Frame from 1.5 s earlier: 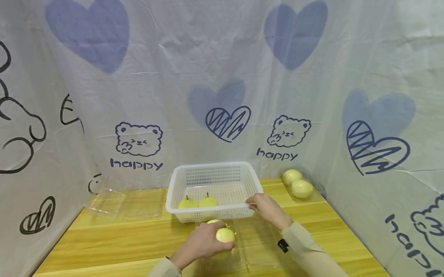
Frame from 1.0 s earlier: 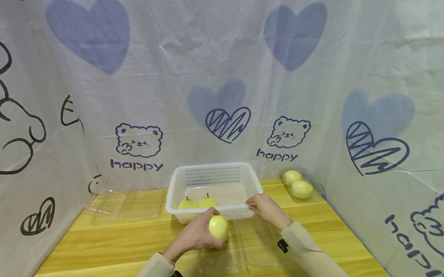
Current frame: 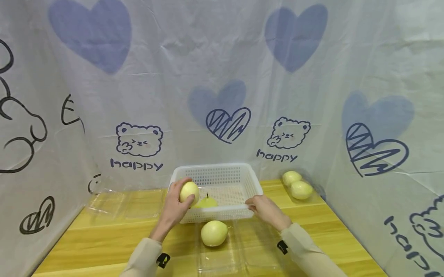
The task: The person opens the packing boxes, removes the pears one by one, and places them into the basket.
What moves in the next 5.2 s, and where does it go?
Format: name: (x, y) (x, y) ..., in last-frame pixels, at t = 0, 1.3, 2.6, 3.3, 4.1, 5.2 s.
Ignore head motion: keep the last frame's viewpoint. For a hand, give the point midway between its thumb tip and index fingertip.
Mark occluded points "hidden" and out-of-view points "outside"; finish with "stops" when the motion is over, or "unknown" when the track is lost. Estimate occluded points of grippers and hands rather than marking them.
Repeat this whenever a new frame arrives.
yellow pear: (189, 192) (188, 181) (190, 188) (191, 190) (189, 193) (189, 193)
left hand: (194, 184) (197, 183) (198, 189) (196, 189) (179, 195) (171, 193)
right hand: (245, 203) (245, 203) (245, 203) (243, 203) (243, 203) (229, 221)

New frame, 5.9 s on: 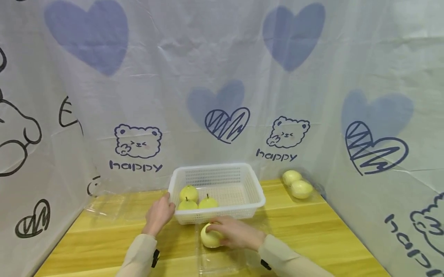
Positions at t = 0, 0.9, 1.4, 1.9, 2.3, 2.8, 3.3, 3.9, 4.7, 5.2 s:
yellow pear: (212, 235) (212, 238) (209, 234) (212, 240) (212, 239) (217, 232) (220, 220) (223, 198) (228, 194) (227, 197)
right hand: (212, 232) (209, 234) (204, 232) (207, 238) (207, 238) (210, 230) (214, 218) (217, 196) (222, 190) (220, 194)

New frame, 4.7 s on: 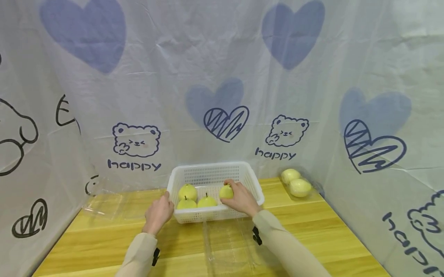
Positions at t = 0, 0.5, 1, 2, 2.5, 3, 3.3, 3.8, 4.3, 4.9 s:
left hand: (170, 194) (170, 193) (170, 193) (170, 194) (170, 193) (170, 193) (172, 193) (173, 198) (175, 202) (198, 208)
right hand: (221, 189) (219, 193) (220, 196) (219, 196) (219, 196) (222, 192) (225, 194) (237, 199) (244, 199) (246, 200)

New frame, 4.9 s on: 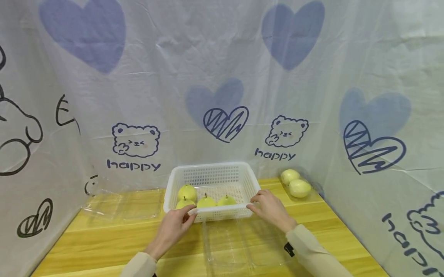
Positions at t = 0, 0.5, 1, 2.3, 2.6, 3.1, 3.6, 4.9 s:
open clear plastic clamshell box: (246, 246) (245, 247) (226, 248) (151, 251) (135, 251) (115, 247) (104, 246) (100, 250)
left hand: (197, 208) (209, 227) (192, 234) (123, 229) (108, 219) (82, 223) (74, 220) (119, 211)

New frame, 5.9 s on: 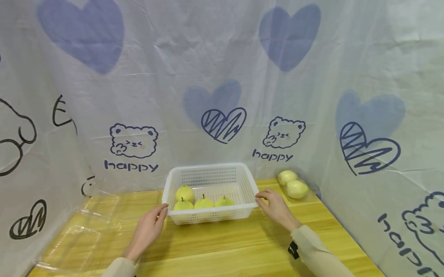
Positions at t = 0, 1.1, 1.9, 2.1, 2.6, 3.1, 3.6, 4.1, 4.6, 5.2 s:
closed clear box with two pears: (293, 184) (293, 184) (293, 184) (293, 186) (294, 194) (293, 196) (288, 203) (284, 210) (280, 219) (271, 234)
right hand: (253, 195) (271, 194) (280, 194) (279, 192) (279, 188) (280, 188) (279, 196) (277, 204) (274, 213) (268, 218)

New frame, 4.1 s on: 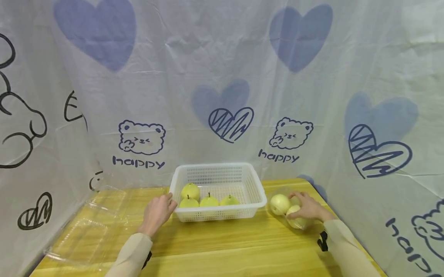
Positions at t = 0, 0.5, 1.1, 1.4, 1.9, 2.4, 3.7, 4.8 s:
closed clear box with two pears: (290, 211) (285, 220) (277, 234) (268, 238) (252, 241) (237, 241) (222, 243) (219, 243)
left hand: (174, 195) (174, 196) (174, 196) (174, 196) (174, 196) (173, 198) (190, 216) (203, 253)
right hand: (282, 205) (279, 214) (273, 218) (266, 219) (251, 220) (239, 220) (217, 239) (207, 250)

